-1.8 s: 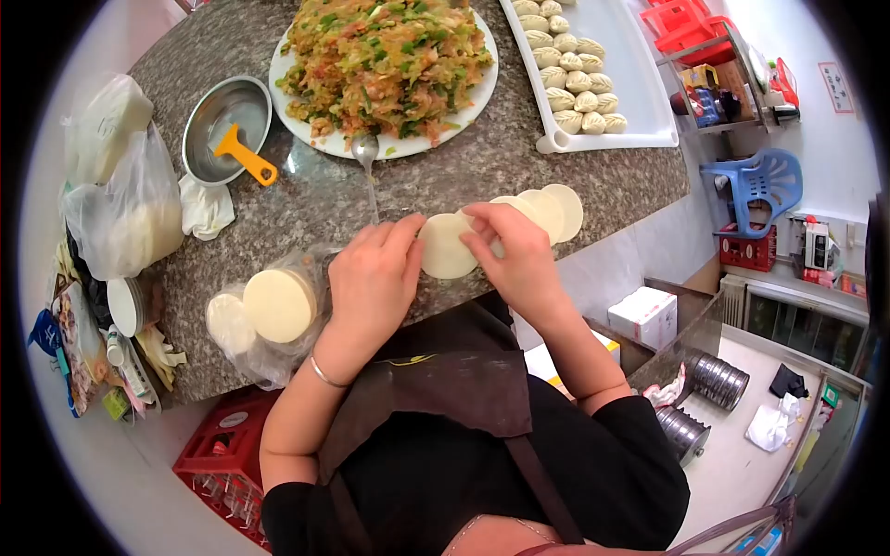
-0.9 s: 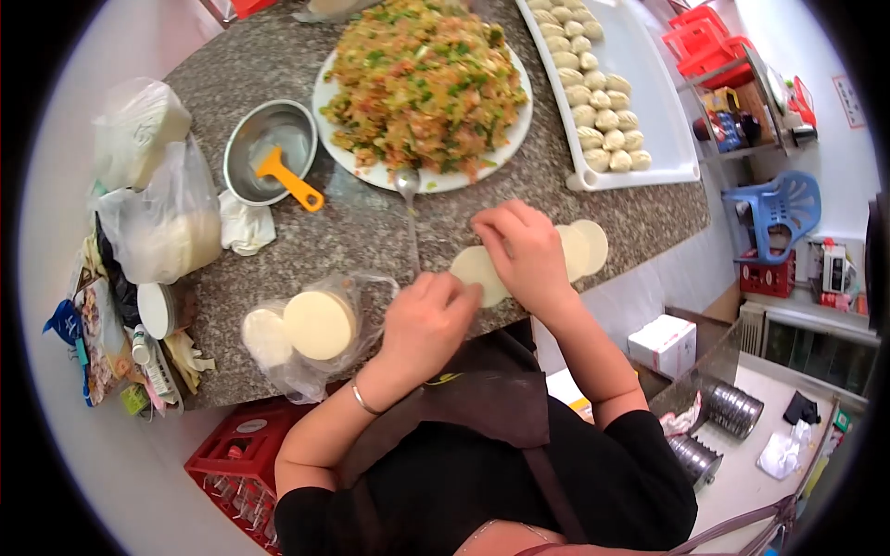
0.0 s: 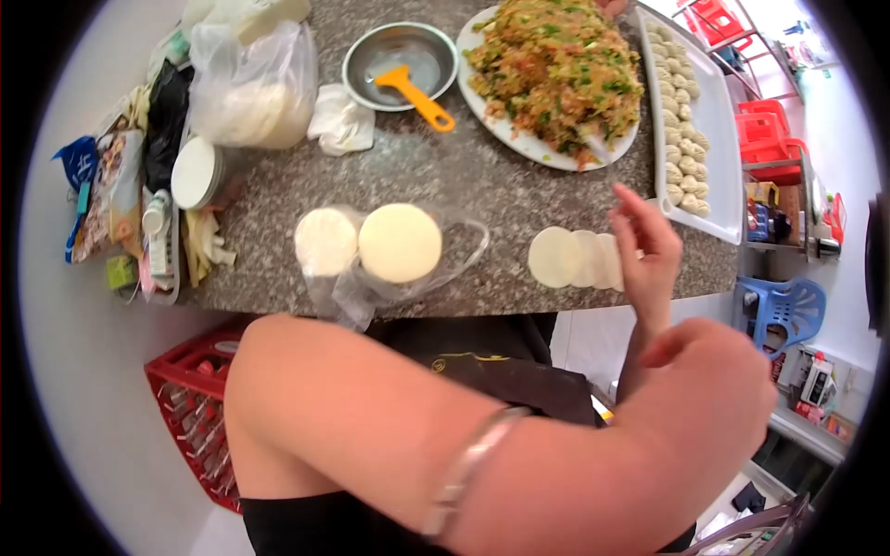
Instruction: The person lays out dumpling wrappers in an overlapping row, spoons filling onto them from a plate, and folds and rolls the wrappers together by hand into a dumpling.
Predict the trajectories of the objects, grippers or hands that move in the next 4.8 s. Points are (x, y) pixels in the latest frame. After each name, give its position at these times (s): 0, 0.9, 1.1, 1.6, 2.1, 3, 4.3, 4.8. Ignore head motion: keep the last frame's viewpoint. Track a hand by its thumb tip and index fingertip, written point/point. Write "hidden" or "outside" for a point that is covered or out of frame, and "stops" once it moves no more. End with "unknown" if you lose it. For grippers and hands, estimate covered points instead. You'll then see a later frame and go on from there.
metal spoon: (609, 167) (613, 167) (602, 172) (608, 188) (609, 265) (632, 276) (629, 277) (647, 277)
left hand: (682, 426)/(682, 413) (567, 175)/(531, 131) (565, 167)/(541, 133) (579, 168)/(556, 144) (572, 272)/(563, 254) (561, 273)/(574, 255) (569, 271)/(576, 257) (562, 262)/(566, 253)
right hand: (611, 219)/(613, 185) (609, 220)/(608, 192) (603, 219)/(602, 192) (612, 222)/(597, 195) (616, 300)/(603, 278) (636, 310)/(632, 290) (637, 309)/(632, 292) (652, 308)/(648, 293)

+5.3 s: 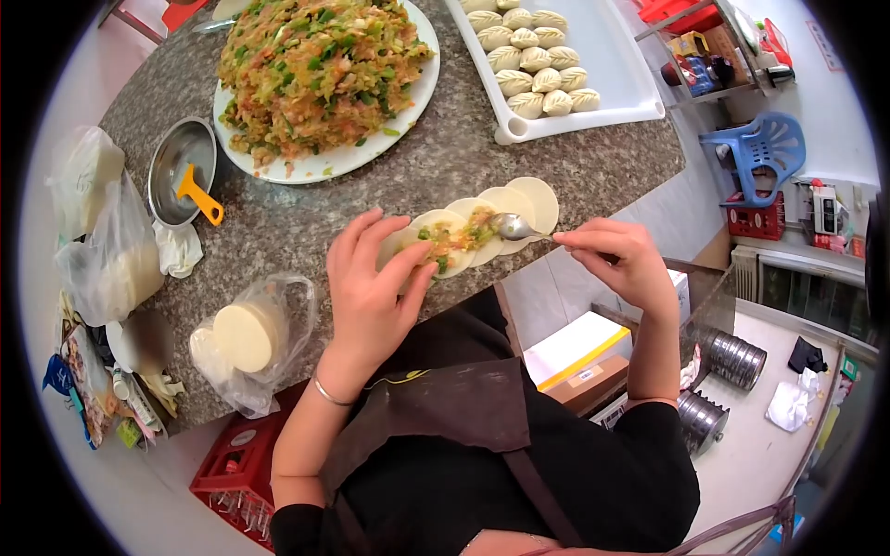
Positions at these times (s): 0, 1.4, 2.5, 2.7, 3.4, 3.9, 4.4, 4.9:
metal spoon: (533, 232) (483, 257) (405, 133) (391, 146) (463, 172) (561, 224) (566, 226) (571, 229)
left hand: (420, 266)/(419, 251) (400, 280)/(399, 270) (352, 172)/(323, 152) (349, 161)/(324, 151) (405, 171)/(379, 151) (495, 237)/(491, 218) (502, 232)/(505, 206) (500, 234)/(500, 219)
right hand: (576, 253)/(559, 237) (534, 275)/(512, 260) (453, 170)/(432, 144) (441, 183)/(417, 159) (507, 209)/(481, 180) (588, 261)/(578, 236) (597, 259)/(585, 238) (602, 257)/(589, 237)

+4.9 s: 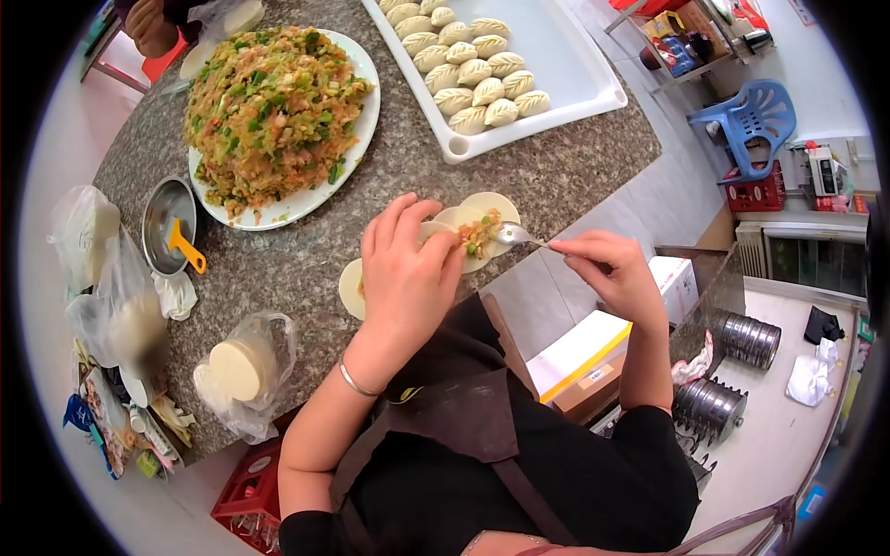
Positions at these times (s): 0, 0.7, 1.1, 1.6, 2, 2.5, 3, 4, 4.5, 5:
metal spoon: (531, 239) (514, 248) (499, 254) (482, 256) (483, 254) (488, 244) (419, 292) (531, 232) (517, 248) (500, 246)
left hand: (455, 254)/(452, 240) (386, 294)/(388, 280) (415, 281)/(415, 273) (386, 295)/(386, 276) (406, 310)/(407, 286) (369, 327)/(365, 307) (366, 326)/(360, 304) (427, 307)/(429, 278) (458, 291)/(457, 258) (401, 310)/(392, 280)
right hand: (568, 263)/(550, 245) (553, 266)/(535, 252) (545, 273)/(525, 258) (525, 278)/(503, 262) (541, 271)/(516, 252) (539, 268)/(515, 251) (468, 306)/(442, 293) (574, 263)/(553, 244) (568, 269)/(547, 254) (548, 268)/(526, 255)

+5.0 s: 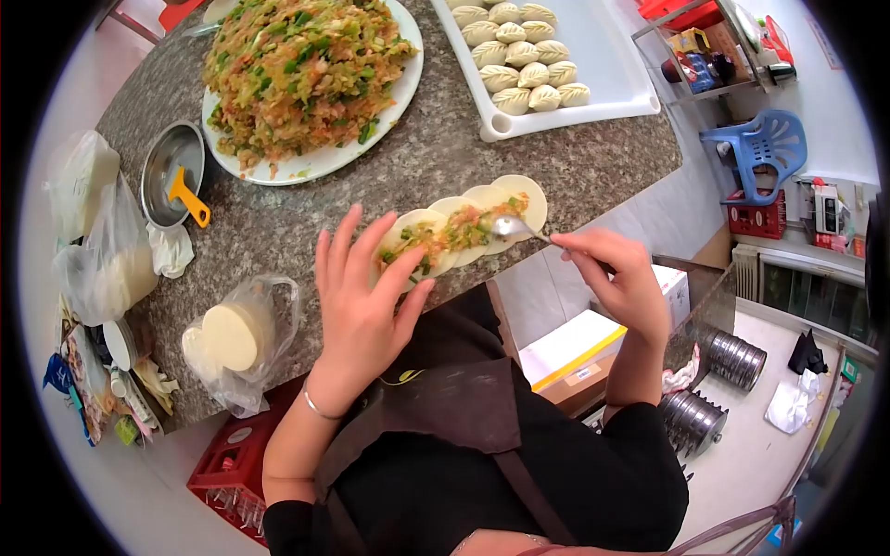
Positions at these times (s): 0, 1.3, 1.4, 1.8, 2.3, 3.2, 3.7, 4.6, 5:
metal spoon: (530, 231) (384, 146) (373, 143) (370, 142) (404, 146) stops
row of overlapping round dumpling wrappers: (460, 231) (460, 231) (460, 231) (460, 231) (453, 241) (420, 259) (435, 256) (441, 248) (451, 239)
left hand: (420, 286)/(416, 253) (398, 278)/(401, 260) (387, 275)/(392, 259) (386, 271)/(393, 251) (389, 269)/(397, 231) (359, 299)/(354, 282) (294, 336)/(275, 304) (378, 289)/(383, 258) (369, 310)/(396, 269)
right hand: (575, 259)/(556, 243) (439, 154)/(415, 140) (415, 148)/(394, 137) (412, 158)/(386, 141) (448, 237)/(440, 224) (467, 263)/(460, 256) (528, 230)/(518, 210) (507, 234)/(498, 216) (547, 228)/(542, 213)

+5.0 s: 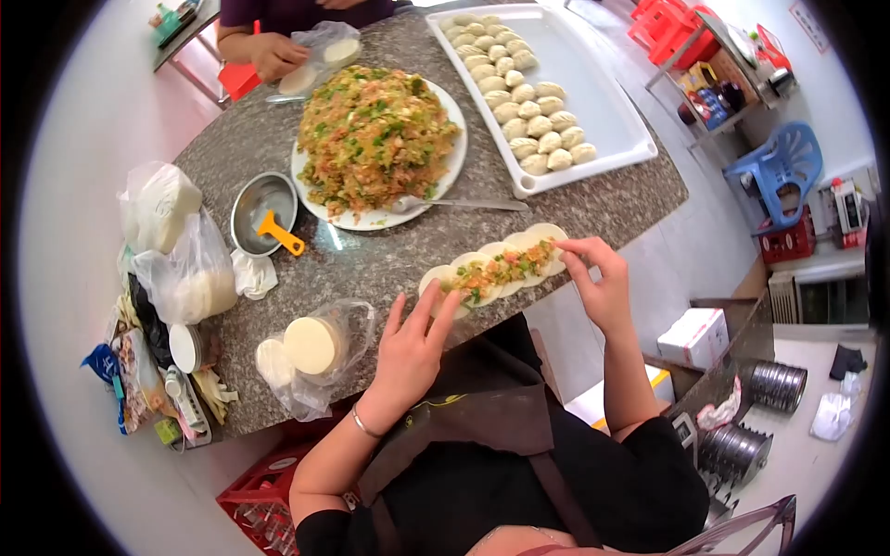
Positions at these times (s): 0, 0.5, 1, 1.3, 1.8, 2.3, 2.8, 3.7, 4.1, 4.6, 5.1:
crumpled white tissue: (254, 275) (254, 275) (254, 275) (254, 275) (248, 271) (238, 324) (224, 331) (255, 288) stops
left hand: (431, 328)/(454, 290) (435, 321)/(458, 286) (431, 298)/(426, 263) (410, 312)/(401, 273) (247, 285)/(245, 277) (229, 351)/(219, 343) (198, 347)/(199, 343) (418, 321)/(421, 303) (416, 330)/(426, 312) (407, 321)/(418, 309) (398, 307)/(414, 299)
right hand: (567, 257)/(562, 246) (586, 247)/(582, 236) (571, 254)/(567, 243) (574, 251)/(569, 241) (503, 269)/(490, 254) (227, 353)/(207, 335) (214, 353)/(190, 333) (523, 310)/(514, 299) (510, 315)/(504, 305) (492, 328)/(490, 315) (455, 332)/(460, 320)

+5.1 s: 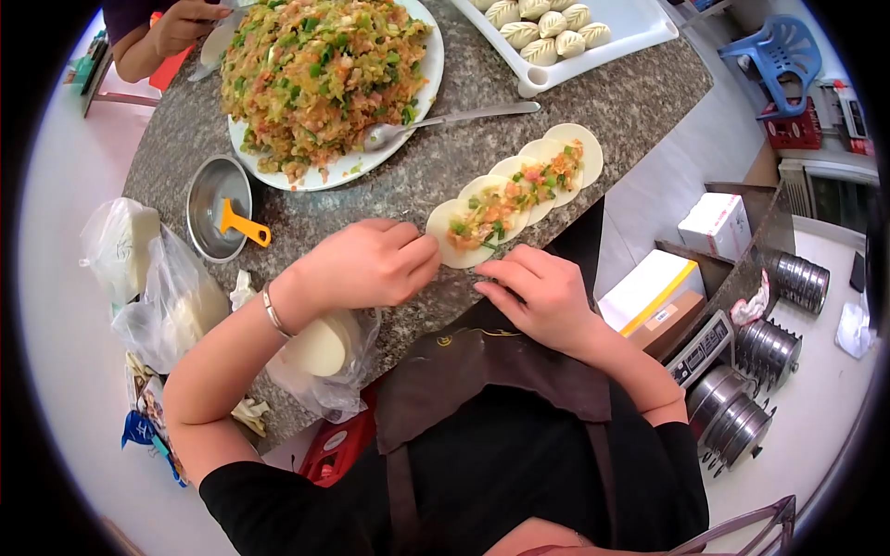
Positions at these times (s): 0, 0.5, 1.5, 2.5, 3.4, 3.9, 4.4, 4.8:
left hand: (404, 271)/(422, 256) (404, 264)/(425, 248) (415, 261)/(434, 248) (414, 258)/(437, 245) (426, 250)/(452, 237) (427, 253)/(453, 234) (431, 248)/(454, 232) (434, 245)/(457, 231)
right hand: (483, 287)/(486, 272) (463, 286)/(475, 271) (452, 266)/(469, 264) (464, 257)/(475, 255) (469, 249)/(479, 243) (464, 258)/(475, 246) (468, 252)/(482, 244) (476, 247)/(488, 243)

